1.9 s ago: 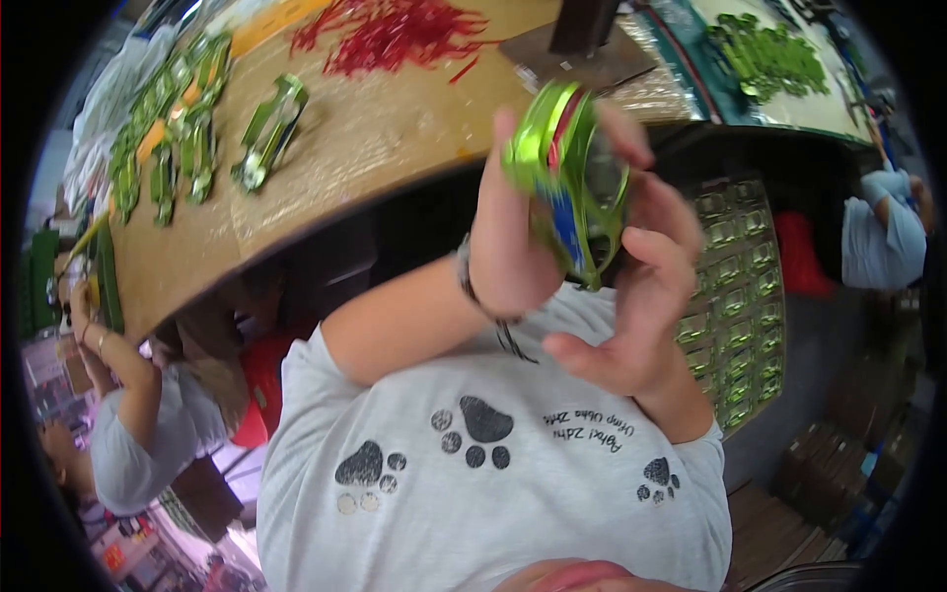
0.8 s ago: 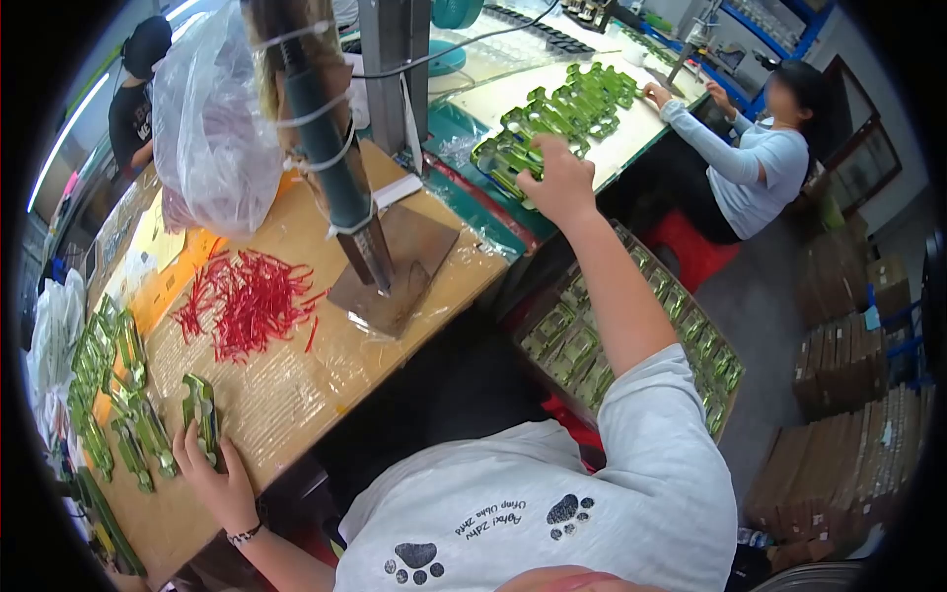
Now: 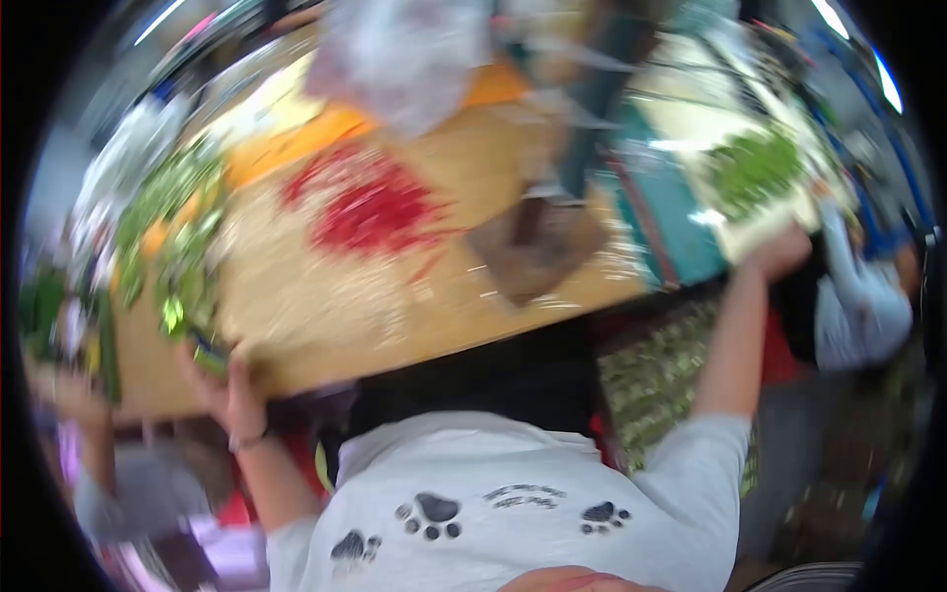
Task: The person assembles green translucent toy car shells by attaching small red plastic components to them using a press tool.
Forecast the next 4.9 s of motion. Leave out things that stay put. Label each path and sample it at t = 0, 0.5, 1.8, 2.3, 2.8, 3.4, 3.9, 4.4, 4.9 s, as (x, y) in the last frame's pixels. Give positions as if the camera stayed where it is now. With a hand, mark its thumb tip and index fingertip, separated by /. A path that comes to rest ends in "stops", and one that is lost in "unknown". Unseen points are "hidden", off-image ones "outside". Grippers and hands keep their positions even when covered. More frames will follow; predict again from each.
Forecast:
green toy car shell: (210, 352) (317, 383) (433, 439) (438, 427) (448, 443) (442, 443) (482, 398) (556, 340) (566, 334)
thin red plastic strip: (425, 268) (425, 268) (432, 426) (439, 409) (456, 413) hidden hidden hidden hidden
left hand: (231, 345)/(192, 317) (360, 448)/(332, 341) (433, 447)/(422, 421) (430, 442)/(428, 400) (444, 460)/(452, 410) (460, 472)/(454, 396) (521, 430)/(496, 335) (516, 323)/(537, 284) (516, 305)/(544, 276)
right hand: (790, 237)/(793, 230) (444, 356)/(436, 310) (475, 433)/(446, 415) (482, 424)/(457, 403) (481, 417)/(484, 408) (479, 434)/(481, 425) (495, 444)/(537, 346) (608, 363)/(572, 277) (633, 348)/(566, 279)

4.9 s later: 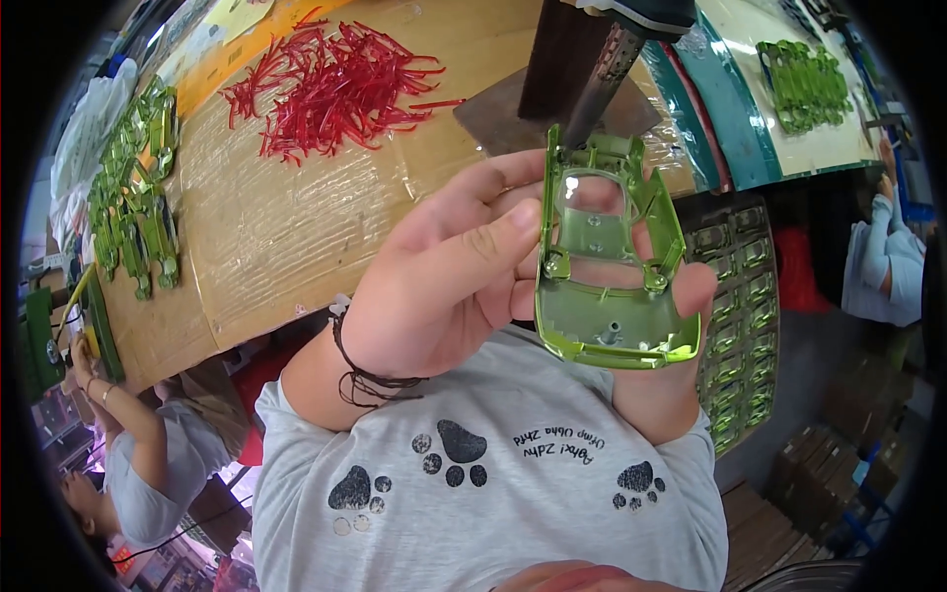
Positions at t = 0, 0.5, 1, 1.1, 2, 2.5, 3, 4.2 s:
green toy car shell: (611, 252) (587, 253) (580, 251) (580, 256) (547, 442) (549, 404) (713, 263) hidden
left hand: (528, 207)/(565, 160) (511, 222)/(518, 162) (501, 224)/(506, 156) (503, 232)/(508, 161) (473, 493)/(505, 318) (488, 459)/(508, 291) (343, 307)/(330, 244) (170, 237)/(151, 226)
right hand: (719, 286)/(594, 164) (676, 257)/(567, 152) (672, 261)/(557, 149) (666, 271)/(557, 158) (554, 528)/(609, 321) (557, 486)/(612, 280) (719, 263)/(756, 211) unknown

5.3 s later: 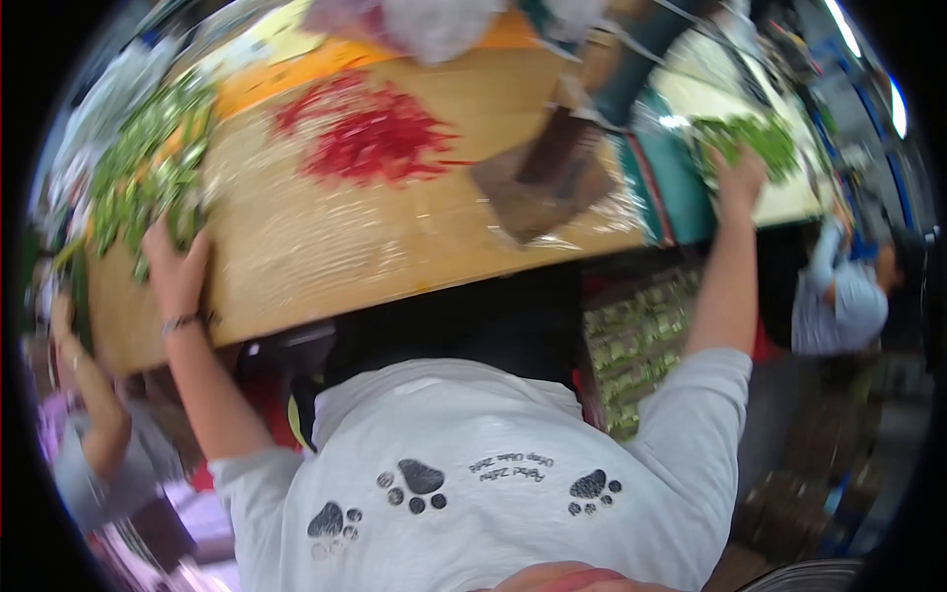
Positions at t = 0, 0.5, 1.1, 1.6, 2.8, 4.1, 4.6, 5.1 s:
green toy car shell: (184, 225) (210, 315) (327, 363) (336, 350) (435, 382) (457, 340) (563, 277) (589, 270)
left hand: (199, 235)/(168, 213) (271, 332)/(240, 258) (371, 404)/(330, 311) (372, 381)/(320, 307) (429, 414)/(431, 346) (468, 397)/(468, 292) (512, 250)/(559, 229) (544, 232)/(552, 207)
right hand: (711, 151)/(735, 148) (605, 358)/(606, 359) (348, 173)/(354, 165) (343, 212)/(338, 197) (447, 357)/(446, 350) (502, 352)/(489, 326) (602, 288)/(565, 227) (644, 258)/(575, 215)

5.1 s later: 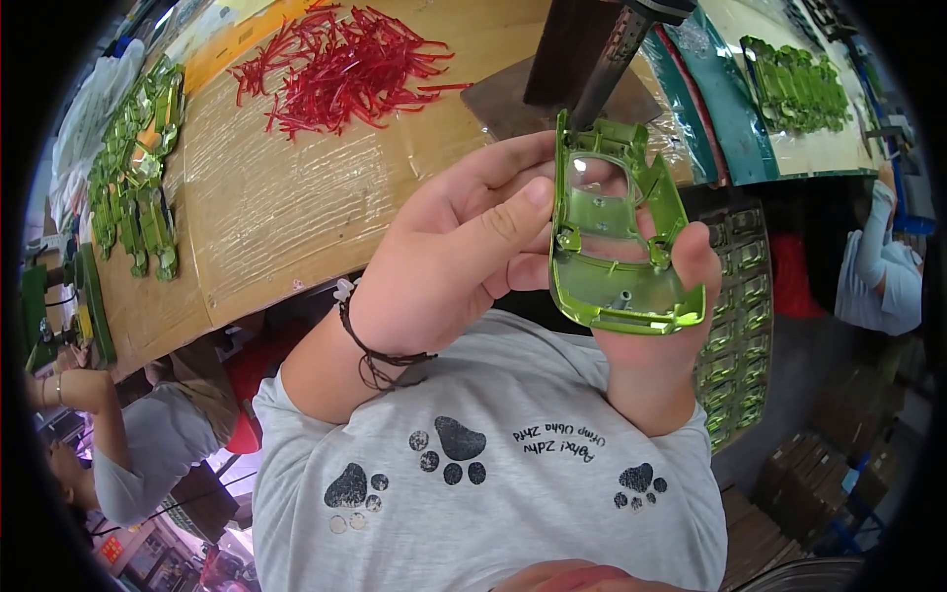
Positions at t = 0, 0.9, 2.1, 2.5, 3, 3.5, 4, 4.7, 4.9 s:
green toy car shell: (620, 225) (586, 213) (744, 181) (752, 75) hidden hidden hidden hidden hidden
green toy car shell: hidden hidden hidden hidden (194, 163) (194, 163) (196, 161) (283, 133) (286, 146)
green toy car shell: (160, 229) (160, 229) hidden hidden (179, 243) (170, 187) (184, 226) (262, 211) (261, 214)
green toy car shell: hidden hidden hidden hidden hidden hidden (157, 210) (220, 216) (220, 216)
green toy car shell: hidden hidden hidden hidden hidden (119, 252) (124, 222) (187, 213) (187, 213)
green toy car shell: hidden hidden hidden hidden (160, 114) (160, 114) (160, 114) (160, 114) (194, 90)
green toy car shell: hidden hidden hidden hidden (129, 171) (129, 171) (129, 171) (129, 171) (138, 150)
left hand: (546, 181)/(567, 139) (504, 176)/(516, 133) (177, 267)/(178, 234) (147, 281)/(140, 263) (186, 249)/(169, 223) (159, 222)/(139, 188) (152, 203)/(134, 190) (155, 166)/(161, 146) (179, 107)/(160, 103)
right hand: (698, 224)/(601, 150) (679, 203)/(559, 140) (756, 184)/(772, 145) (742, 83)/(768, 70) (761, 225)/(799, 240) (216, 282)/(179, 274) (204, 275)/(193, 257) (257, 267)/(250, 234) (273, 247)/(255, 226)

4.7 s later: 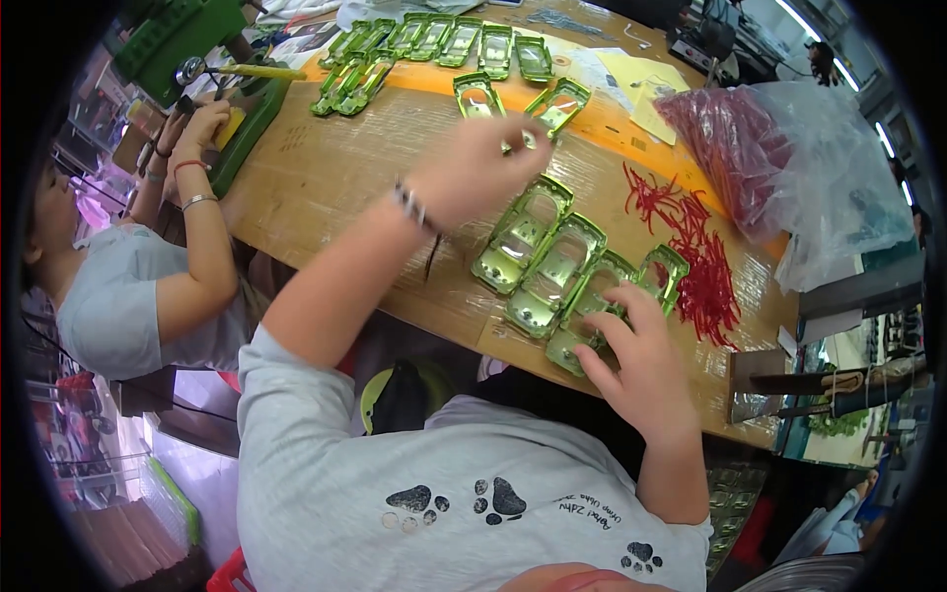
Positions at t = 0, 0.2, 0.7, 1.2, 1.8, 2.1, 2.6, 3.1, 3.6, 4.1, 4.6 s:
green toy car shell: (656, 284) (647, 291) (640, 297) (636, 295) (648, 312) (654, 308) (665, 326) (615, 364) (601, 435) (646, 442) (663, 468)
green toy car shell: (592, 311) (636, 335) stops
green toy car shell: (556, 108) (546, 114) (546, 137) (440, 218) (447, 231) (438, 229) (468, 222) (522, 250) stops
green toy car shell: (478, 101) (462, 90) (488, 112) (386, 202) (435, 196) (404, 199) (463, 177) (512, 205) stops
thin red plastic strip: hidden hidden hidden hidden hidden hidden hidden hidden hidden (698, 418) (700, 460)
left hand: (549, 169)/(537, 145) (534, 114)/(511, 81) (492, 147)/(549, 135) (399, 251)/(439, 228) (437, 220)/(450, 159) (388, 201)/(384, 168) (469, 225)/(455, 187) (632, 382)/(638, 332) (619, 435)/(633, 410) (633, 472)/(676, 408) (626, 480)/(688, 450)
right hand: (581, 356)/(597, 329) (608, 356)/(620, 336) (634, 366)/(639, 350) (613, 368)/(634, 338) (627, 374)/(647, 365) (631, 375)/(654, 364) (629, 398)/(657, 387) (615, 460)/(635, 442) (709, 341)/(710, 341) (698, 427)/(713, 406) (702, 472)/(718, 460)

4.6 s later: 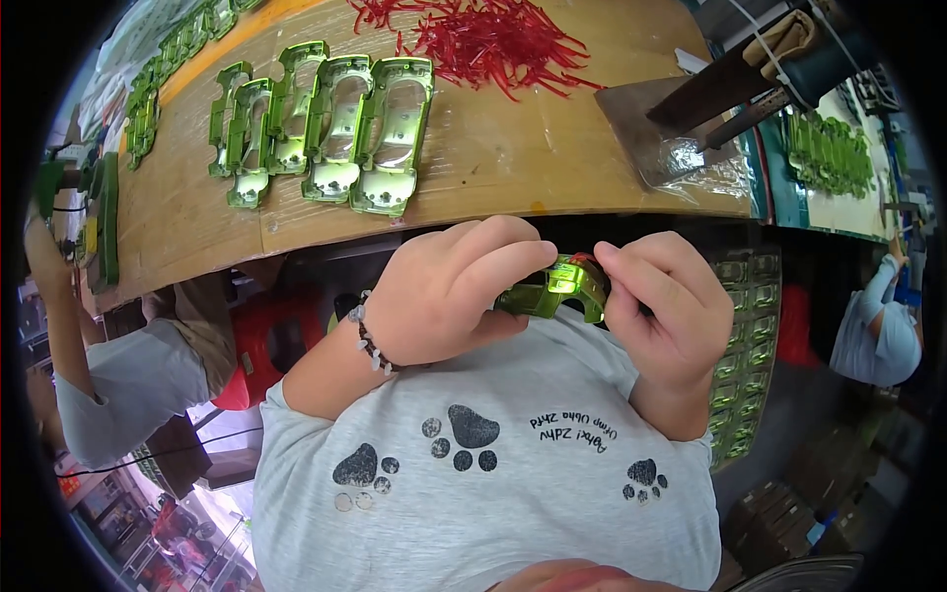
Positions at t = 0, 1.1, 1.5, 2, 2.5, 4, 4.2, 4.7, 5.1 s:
green toy car shell: (556, 289) (587, 286) (629, 261) (712, 230) (699, 215) (744, 245) (768, 167) (780, 135) (794, 136)
left hand: (510, 322)/(548, 249) (563, 341)/(604, 236) (647, 268)/(625, 207) (706, 174)/(700, 161) (679, 157)/(671, 154) (524, 276)/(485, 262) (421, 261)/(373, 265) (326, 219)/(335, 193) (400, 185)/(383, 137)
right hand: (611, 278)/(606, 247) (664, 296)/(634, 247) (607, 313)/(675, 207) (762, 269)/(706, 169) (760, 231)/(677, 161) (756, 244)/(776, 220) (781, 168)/(794, 155) (787, 140)/(793, 154) (797, 142)/(803, 158)

